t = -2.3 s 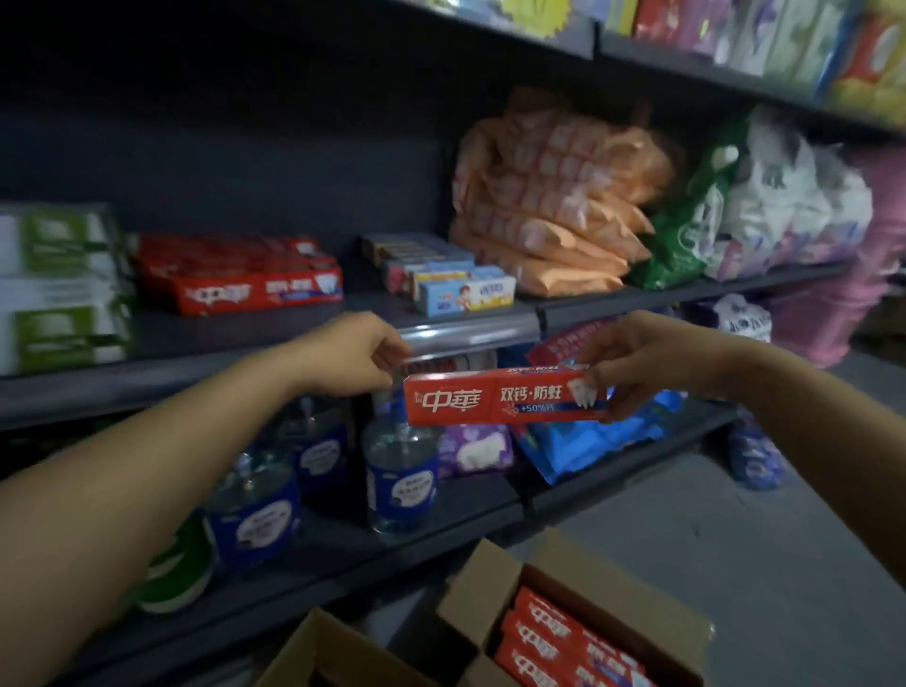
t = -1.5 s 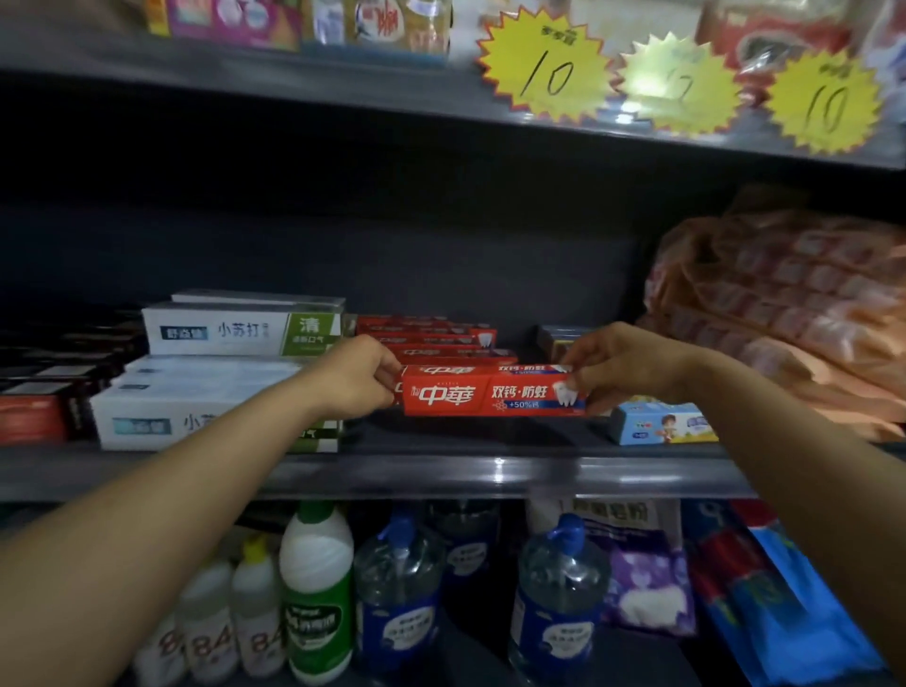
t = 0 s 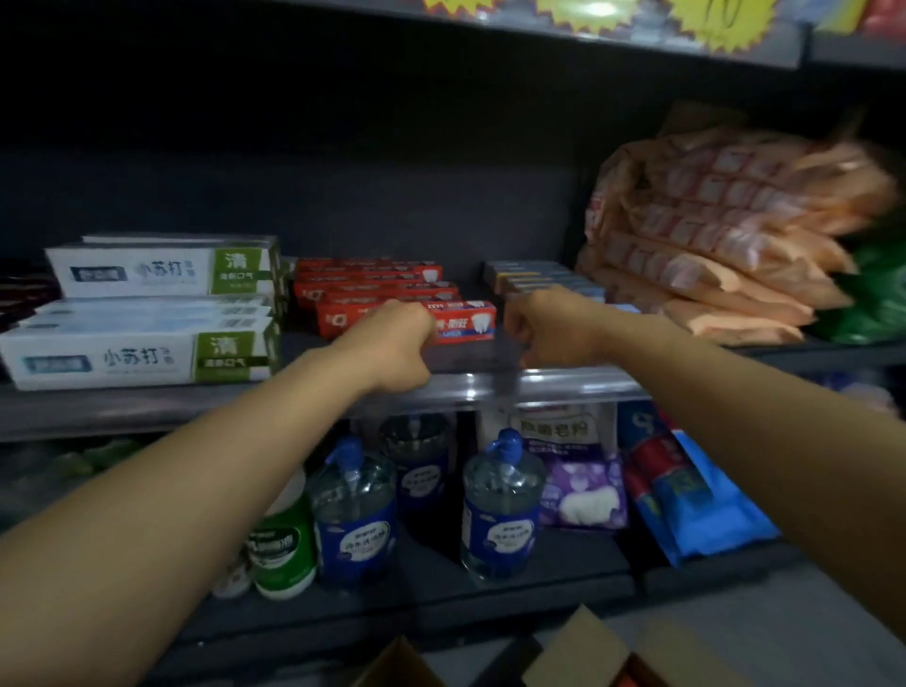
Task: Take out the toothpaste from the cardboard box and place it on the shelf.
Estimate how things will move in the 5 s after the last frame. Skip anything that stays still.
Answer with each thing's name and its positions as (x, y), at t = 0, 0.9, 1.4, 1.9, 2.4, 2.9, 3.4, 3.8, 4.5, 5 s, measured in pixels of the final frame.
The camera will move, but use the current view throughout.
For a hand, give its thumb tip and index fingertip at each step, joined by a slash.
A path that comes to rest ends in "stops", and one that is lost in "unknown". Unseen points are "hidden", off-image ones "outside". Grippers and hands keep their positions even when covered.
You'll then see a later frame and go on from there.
red toothpaste box: hidden outside outside outside (690, 674) (540, 441) (436, 330) (420, 343) stops
left hand: (416, 367)/(424, 350) outside outside outside (561, 595)/(575, 577) (387, 417)/(412, 386) (317, 356)/(340, 324) (328, 352)/(341, 339) (340, 331)/(354, 303) (524, 446)/(540, 411)
right hand: (525, 358)/(515, 335) outside outside outside outside/(721, 675) (613, 452)/(579, 442) (482, 328)/(462, 318) (456, 336)/(432, 322) (466, 323)/(456, 302) (610, 441)/(588, 412)

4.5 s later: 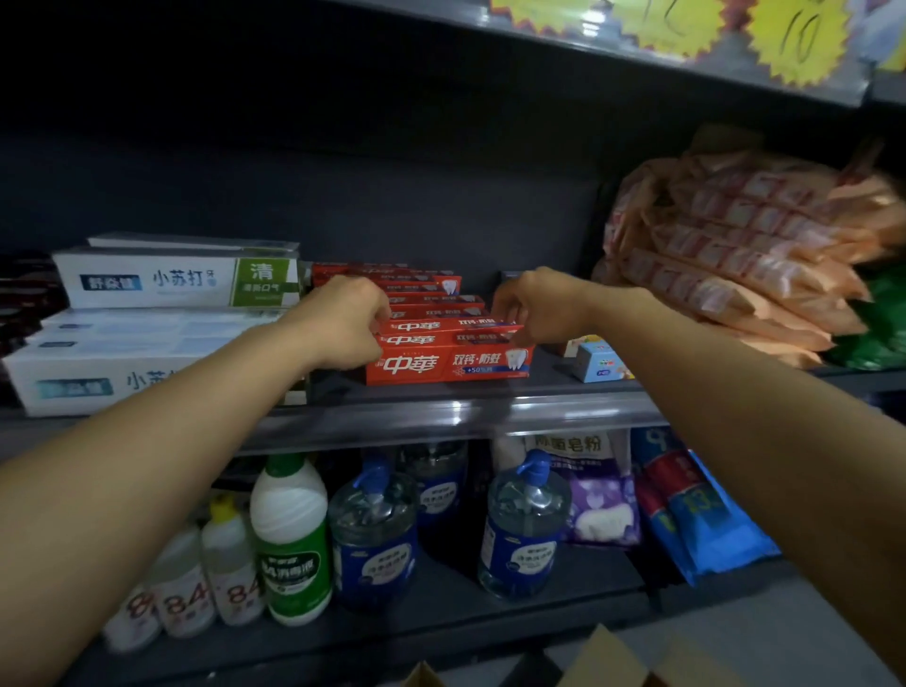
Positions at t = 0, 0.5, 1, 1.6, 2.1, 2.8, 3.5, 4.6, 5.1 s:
red toothpaste box: outside outside outside outside outside (738, 573) (454, 276) (453, 264) (434, 278)
left hand: (378, 351)/(390, 320) (581, 479)/(591, 440) outside outside outside (580, 493)/(592, 468) (339, 315)/(356, 289) (342, 277)/(337, 245) (343, 288)/(342, 260)
right hand: (506, 343)/(493, 320) (664, 472)/(638, 441) outside outside outside (847, 628)/(822, 563) (571, 305)/(560, 271) (502, 236)/(499, 258) (484, 252)/(484, 275)

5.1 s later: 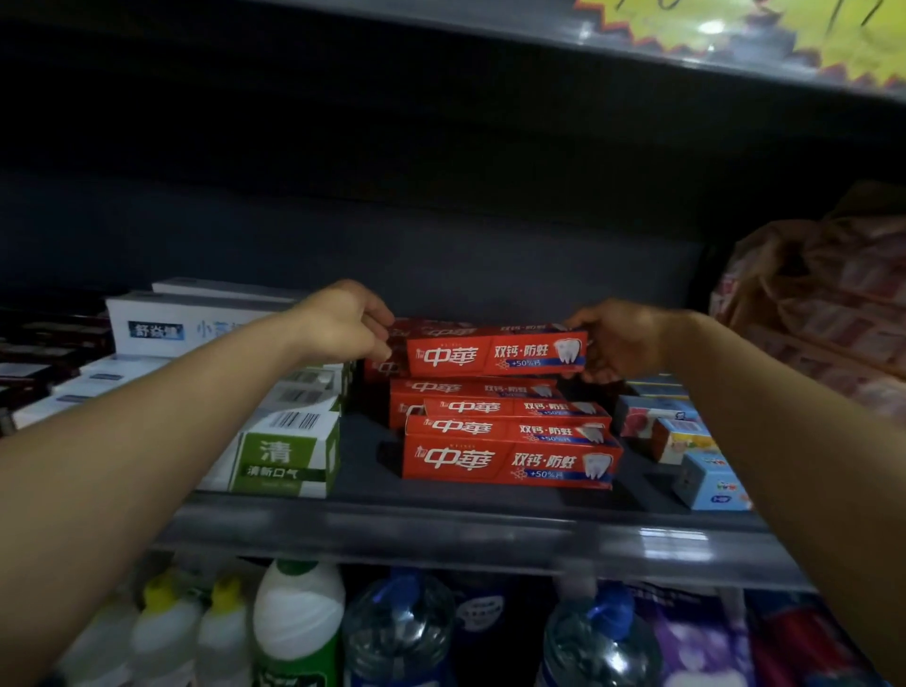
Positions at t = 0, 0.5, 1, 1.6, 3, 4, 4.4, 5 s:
red toothpaste box: (495, 353) (498, 363) (497, 358) (485, 338) hidden hidden hidden (483, 335)
left hand: (390, 355)/(393, 322) (411, 363)/(413, 328) (410, 369)/(415, 332) (407, 351)/(409, 334) outside outside outside (647, 535)/(710, 487)
right hand: (560, 322)/(558, 349) (558, 383)/(553, 364) (556, 367)/(552, 348) (543, 352)/(541, 332) outside outside outside outside

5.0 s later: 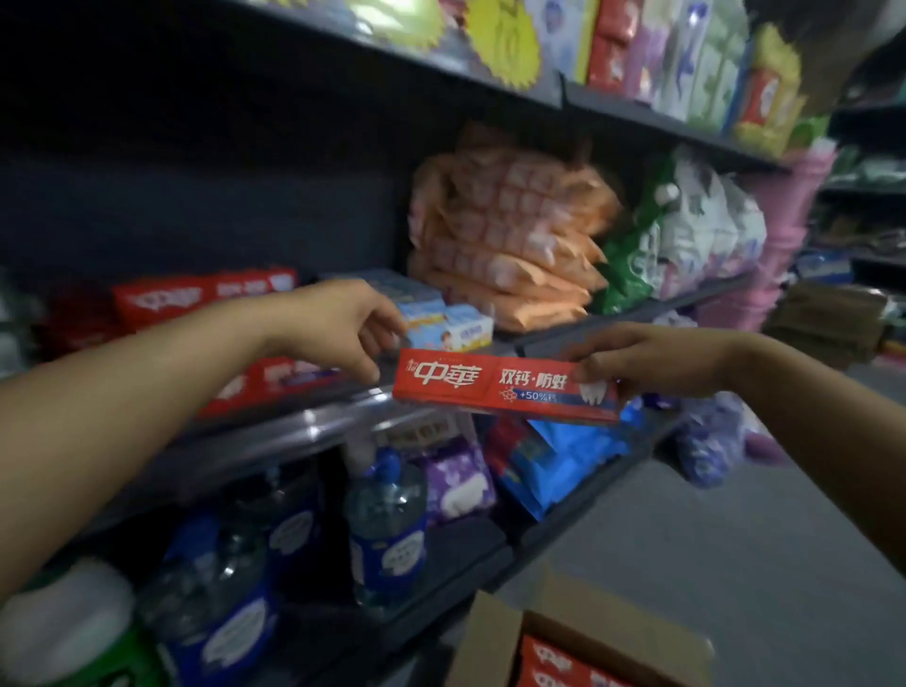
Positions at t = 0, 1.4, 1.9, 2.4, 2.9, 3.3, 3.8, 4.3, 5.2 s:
red toothpaste box: (507, 387) (221, 296) (232, 301) (241, 301) stops
left hand: (367, 380)/(401, 337) (100, 304)/(125, 272) (107, 307)/(132, 275) (143, 296)/(161, 259) (394, 341)/(406, 305) (551, 500)/(552, 479) outside/(589, 665) (554, 676)/(559, 661) (542, 667)/(545, 651)
right hand: (572, 382)/(555, 381) (273, 277)/(258, 268) (282, 288)/(266, 268) (282, 283)/(268, 250) (464, 334)/(446, 291) (638, 498)/(609, 444) outside/(618, 642) (633, 685)/(633, 667) (622, 681)/(632, 665)

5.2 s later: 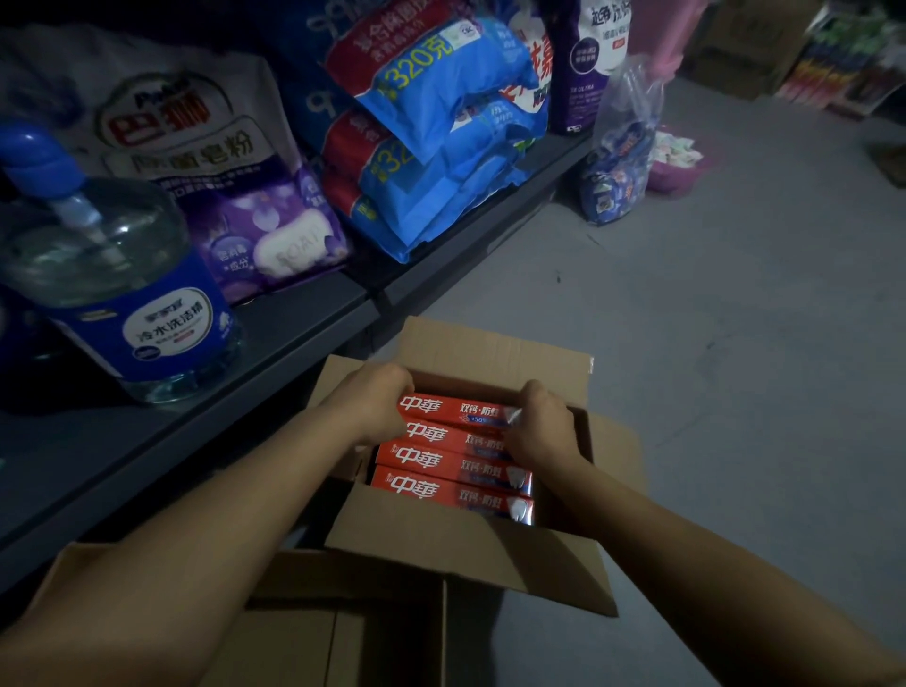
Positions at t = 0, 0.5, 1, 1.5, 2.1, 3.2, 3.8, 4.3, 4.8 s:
red toothpaste box: (456, 411) (459, 405) (465, 400) (445, 303) hidden hidden hidden hidden hidden
left hand: (411, 423)/(415, 407) (422, 427)/(422, 402) (419, 422)/(416, 402) (295, 295)/(302, 248) unknown
right hand: (505, 417)/(516, 401) (497, 411)/(511, 389) (503, 394)/(523, 378) (544, 300)/(549, 276) unknown

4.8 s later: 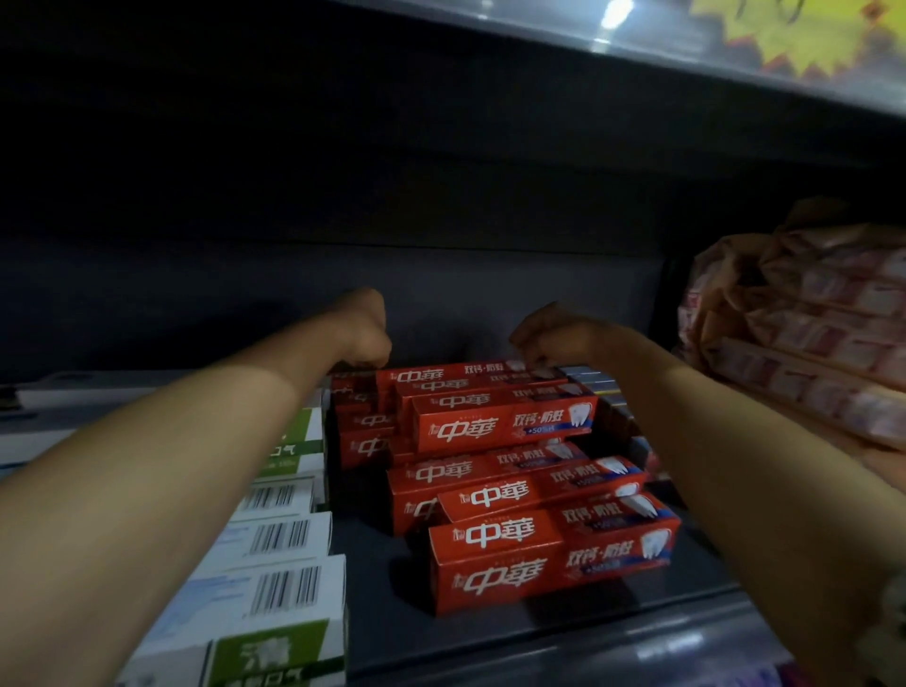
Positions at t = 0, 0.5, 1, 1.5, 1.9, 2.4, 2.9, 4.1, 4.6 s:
red toothpaste box: outside outside outside outside outside outside outside outside (677, 558)
left hand: (377, 365)/(373, 349) (495, 373)/(498, 337) outside/(885, 602) outside outside outside outside outside/(734, 644) (500, 618)/(509, 509)
right hand: (523, 355)/(511, 350) (578, 361)/(555, 339) outside outside outside outside outside outside (797, 557)/(749, 521)

